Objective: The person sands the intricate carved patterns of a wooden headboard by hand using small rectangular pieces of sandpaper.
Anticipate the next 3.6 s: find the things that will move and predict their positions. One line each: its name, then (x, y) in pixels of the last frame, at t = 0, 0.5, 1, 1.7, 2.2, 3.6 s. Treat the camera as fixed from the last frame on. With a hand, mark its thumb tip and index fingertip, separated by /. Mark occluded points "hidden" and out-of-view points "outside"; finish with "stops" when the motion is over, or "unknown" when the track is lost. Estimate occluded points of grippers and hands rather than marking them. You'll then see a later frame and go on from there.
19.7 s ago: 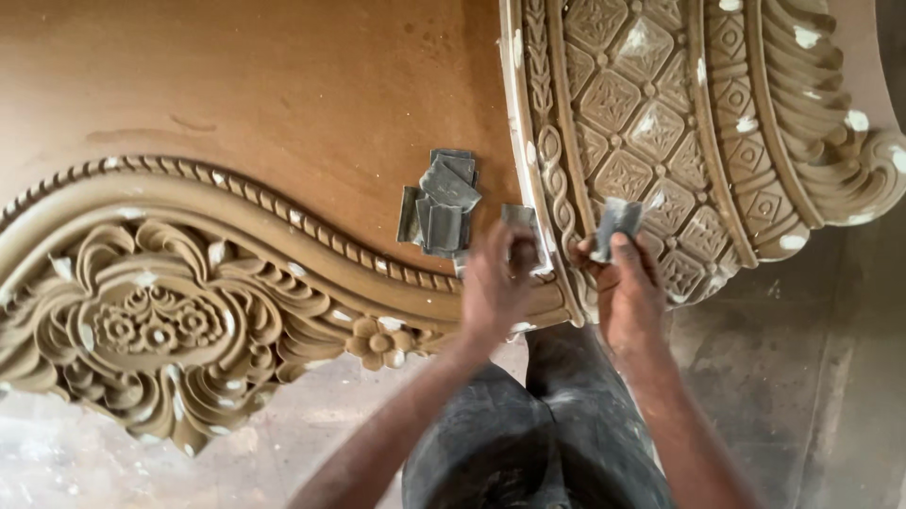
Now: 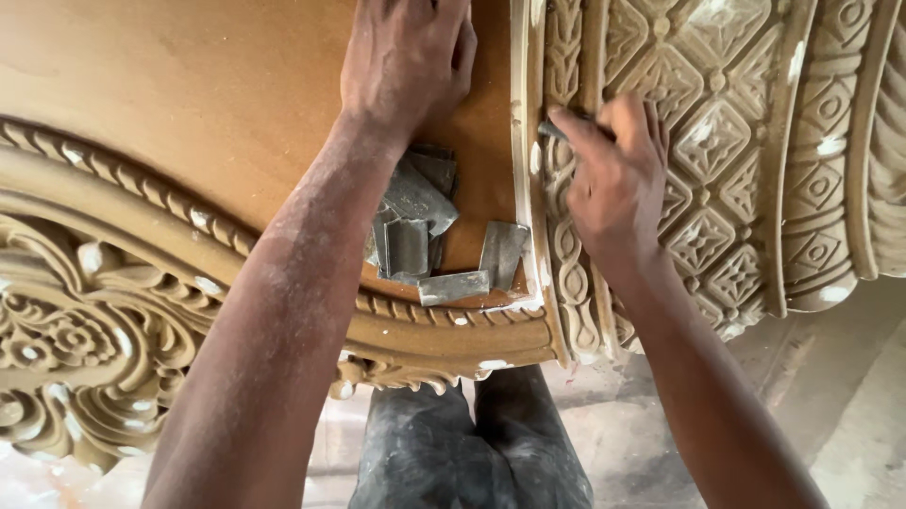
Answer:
small folded gray sandpaper piece: (552, 129) (558, 132) (592, 144) (592, 135) (592, 111) (550, 165)
right hand: (584, 133)/(559, 112) (586, 160)/(568, 121) (574, 151)/(577, 153) (569, 135)/(577, 132) (592, 115)/(573, 110) (584, 155)/(546, 158)

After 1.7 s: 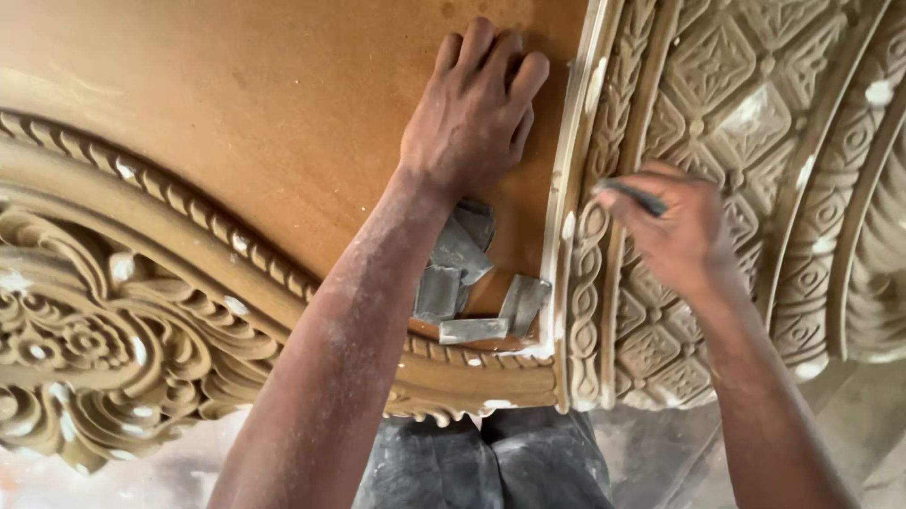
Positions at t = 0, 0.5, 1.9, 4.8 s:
small folded gray sandpaper piece: (633, 195) (641, 177) (590, 218) (658, 173)
left hand: (519, 95)/(530, 57) (492, 90)/(500, 64) (501, 88)/(498, 44) (535, 71)/(544, 21)
right hand: (613, 194)/(617, 188) (641, 181)/(621, 172) (625, 214)/(588, 212) (636, 167)/(624, 172)

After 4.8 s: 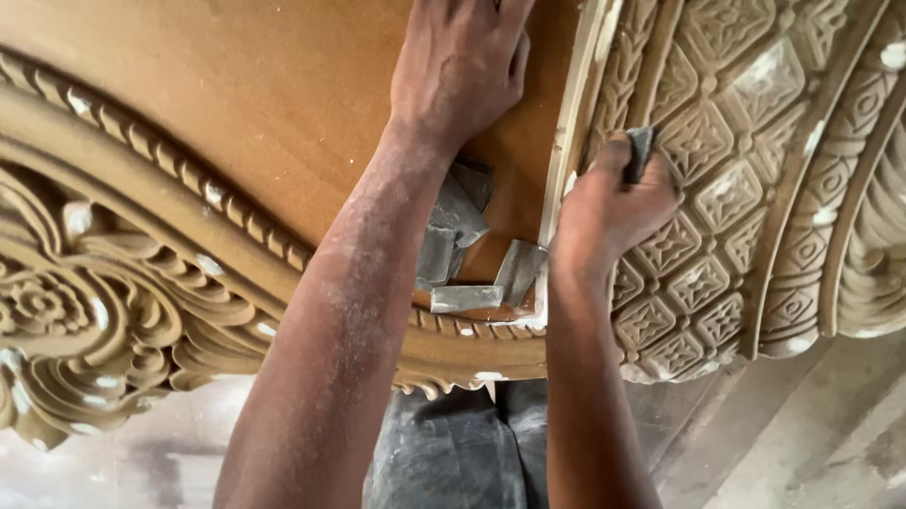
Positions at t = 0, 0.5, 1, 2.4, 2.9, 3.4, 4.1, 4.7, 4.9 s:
small folded gray sandpaper piece: (637, 151) (644, 160) (594, 146) (578, 143) (568, 191) (605, 189) (602, 166) (614, 139) (611, 188)
right hand: (614, 144)/(602, 148) (626, 146)/(623, 156) (594, 174)/(594, 161) (622, 138)/(581, 141) (600, 177)/(580, 185) (601, 187)/(595, 177) (609, 161)/(606, 159) (615, 151)/(610, 156) (612, 186)/(610, 185)

